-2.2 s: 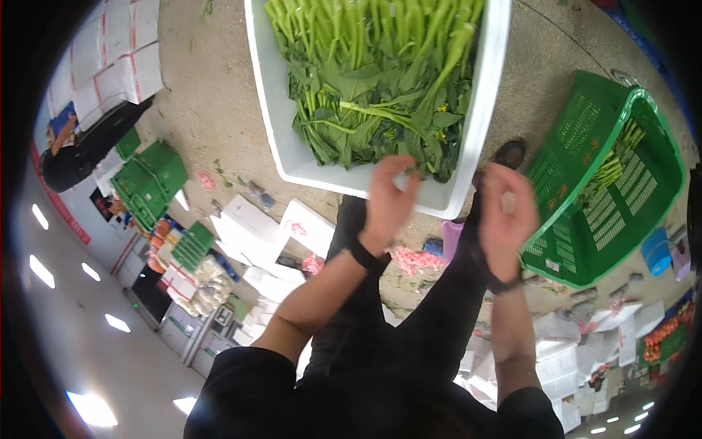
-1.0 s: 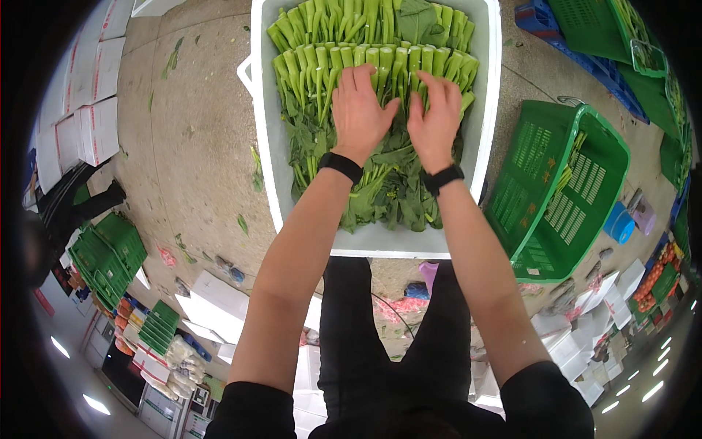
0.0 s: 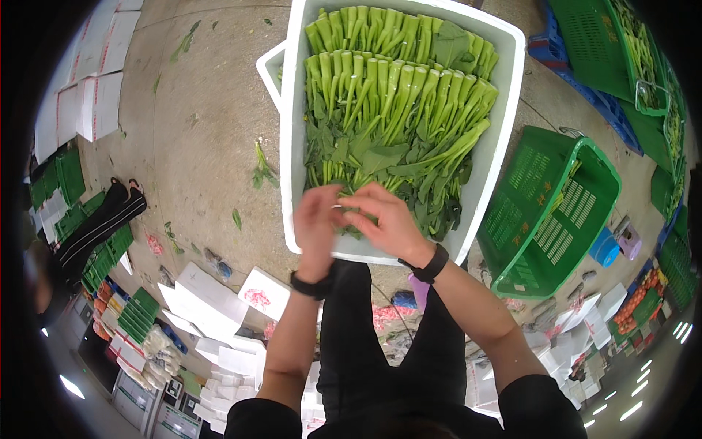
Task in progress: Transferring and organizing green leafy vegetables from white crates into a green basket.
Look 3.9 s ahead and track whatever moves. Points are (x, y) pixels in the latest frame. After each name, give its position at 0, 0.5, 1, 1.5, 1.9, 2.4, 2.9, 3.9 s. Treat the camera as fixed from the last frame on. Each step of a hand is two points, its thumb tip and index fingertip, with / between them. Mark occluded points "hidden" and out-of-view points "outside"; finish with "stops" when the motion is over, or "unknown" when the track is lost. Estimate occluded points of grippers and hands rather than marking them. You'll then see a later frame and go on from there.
left hand: (330, 194)/(336, 190) (294, 165)/(281, 149) (386, 92)/(380, 90) (381, 94)/(376, 87) (352, 77)/(346, 74) (181, 210)/(167, 202) (329, 127)/(318, 105) (227, 124)/(212, 124)
right hand: (357, 207)/(355, 192) (415, 88)/(422, 80) (417, 81)/(424, 77) (400, 74)/(401, 67) (395, 76)/(391, 73) (251, 216)/(220, 199) (403, 75)/(412, 60) outside

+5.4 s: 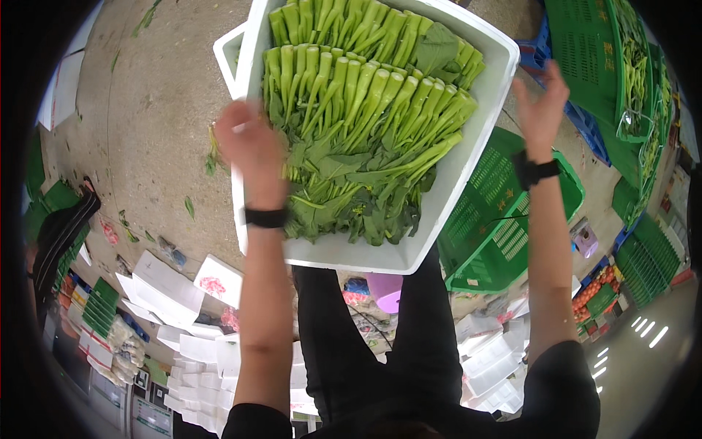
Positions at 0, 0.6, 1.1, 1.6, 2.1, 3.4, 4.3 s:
left hand: (250, 119)/(247, 105) (344, 142)/(331, 121) (380, 114)/(380, 104) (371, 114)/(372, 105) (153, 216)/(152, 217) (399, 157)/(397, 147) (371, 115)/(369, 107)
right hand: (519, 79)/(541, 64) (421, 102)/(428, 100) (523, 108)/(542, 106) (423, 97)/(430, 95) (513, 129)/(511, 126) (458, 123)/(463, 116) (469, 153)/(471, 154)

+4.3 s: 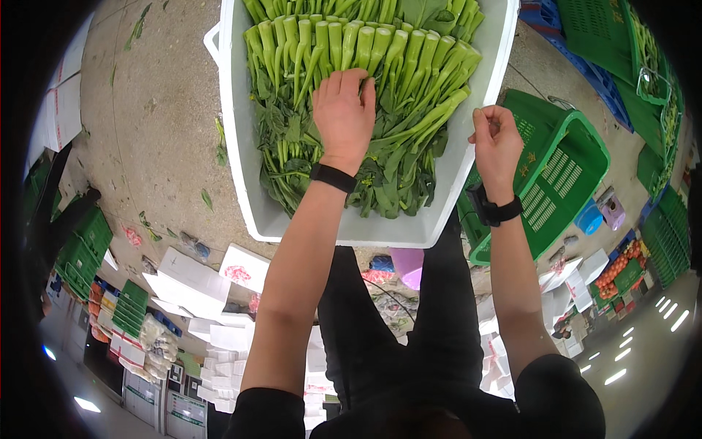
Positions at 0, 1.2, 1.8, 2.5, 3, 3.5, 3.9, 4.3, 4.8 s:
left hand: (364, 80)/(360, 73) (224, 251)/(211, 238) (367, 90)/(356, 82) (335, 109)/(330, 108) (237, 174)/(236, 172) (173, 262)/(165, 260) (240, 196)/(222, 176) (300, 125)/(272, 107) (259, 65)/(251, 60)
right hand: (476, 111)/(479, 113) (250, 267)/(236, 238) (431, 109)/(439, 98) (373, 96)/(383, 83) (380, 89)/(386, 81) (322, 186)/(352, 149) (441, 100)/(466, 98) (414, 107)/(455, 112) (407, 118)/(447, 108)

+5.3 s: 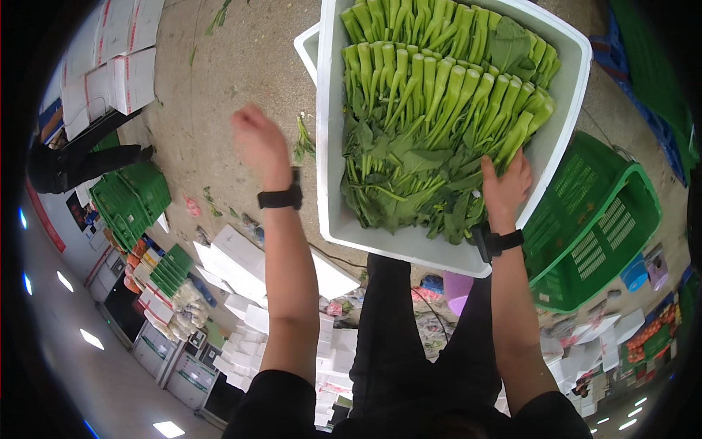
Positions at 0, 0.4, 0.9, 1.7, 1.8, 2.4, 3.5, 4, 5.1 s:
bunch of leafy choy sum: (433, 126) (427, 128) (424, 125) (427, 113) (429, 113) (432, 112) (432, 112) (434, 116) (452, 117)
left hand: (268, 105)/(258, 100) (395, 123)/(352, 112) (397, 115)/(349, 111) (512, 140)/(519, 130) (512, 139)/(518, 129) (520, 135)/(521, 130) (528, 125)/(532, 122) (472, 78)/(479, 71) (518, 150)/(520, 145)
right hand: (482, 161)/(523, 149) (486, 142)/(516, 138) (470, 139)/(510, 142) (442, 145)/(498, 132) (440, 148)/(497, 131) (442, 147)/(504, 135) (446, 151)/(498, 136) (449, 159)/(501, 139) (451, 169)/(509, 149)

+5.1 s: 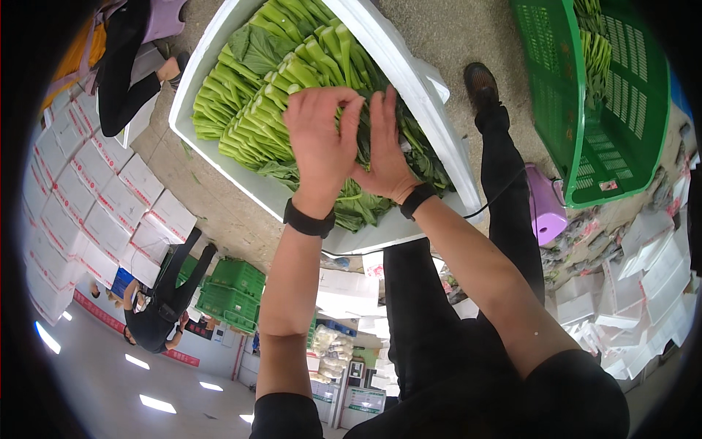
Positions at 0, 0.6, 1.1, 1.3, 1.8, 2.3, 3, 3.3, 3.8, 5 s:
left hand: (353, 101)/(348, 97) (367, 115)/(367, 107) (361, 116)/(361, 110) (356, 116)/(353, 109) (357, 119)/(360, 114) (354, 124)/(356, 120) (335, 119)/(328, 119) (338, 121)/(330, 120) (348, 128)/(342, 126) (282, 244)/(269, 242)
right hand: (340, 160)/(373, 94) (361, 161)/(395, 103) (372, 160)/(407, 110) (376, 132)/(401, 104) (369, 122)/(391, 99) (366, 122)/(386, 98) (371, 110)/(376, 100) (379, 112)/(383, 105) (371, 125)/(374, 118) (288, 248)/(283, 234)

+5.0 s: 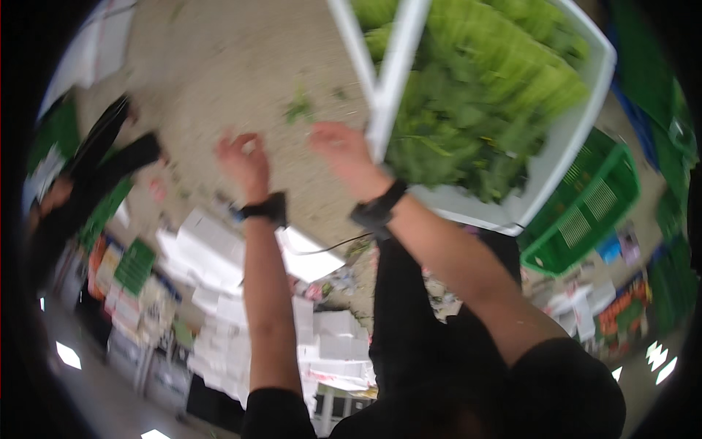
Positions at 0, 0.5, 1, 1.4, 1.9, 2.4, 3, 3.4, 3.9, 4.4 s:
bunch of leafy choy sum: (486, 83) (486, 83) (486, 83) (486, 83) (486, 83) (480, 94) (484, 80) (494, 77) (506, 84) (480, 90)
left hand: (260, 142)/(245, 128) (495, 129)/(487, 111) (465, 142)/(458, 123) (479, 167)/(472, 154) (493, 170)/(485, 159) (281, 192)/(259, 171) (529, 121)/(528, 87) (537, 87)/(525, 43) (539, 108)/(556, 51) (463, 66)/(416, 42)
right hand: (313, 148)/(310, 128) (527, 135)/(534, 131) (493, 170)/(498, 163) (491, 163)/(495, 158) (500, 171)/(501, 170) (514, 123)/(543, 123) (514, 96)/(539, 112) (502, 100)/(528, 107) (521, 118)/(555, 127) (516, 113)/(522, 99)

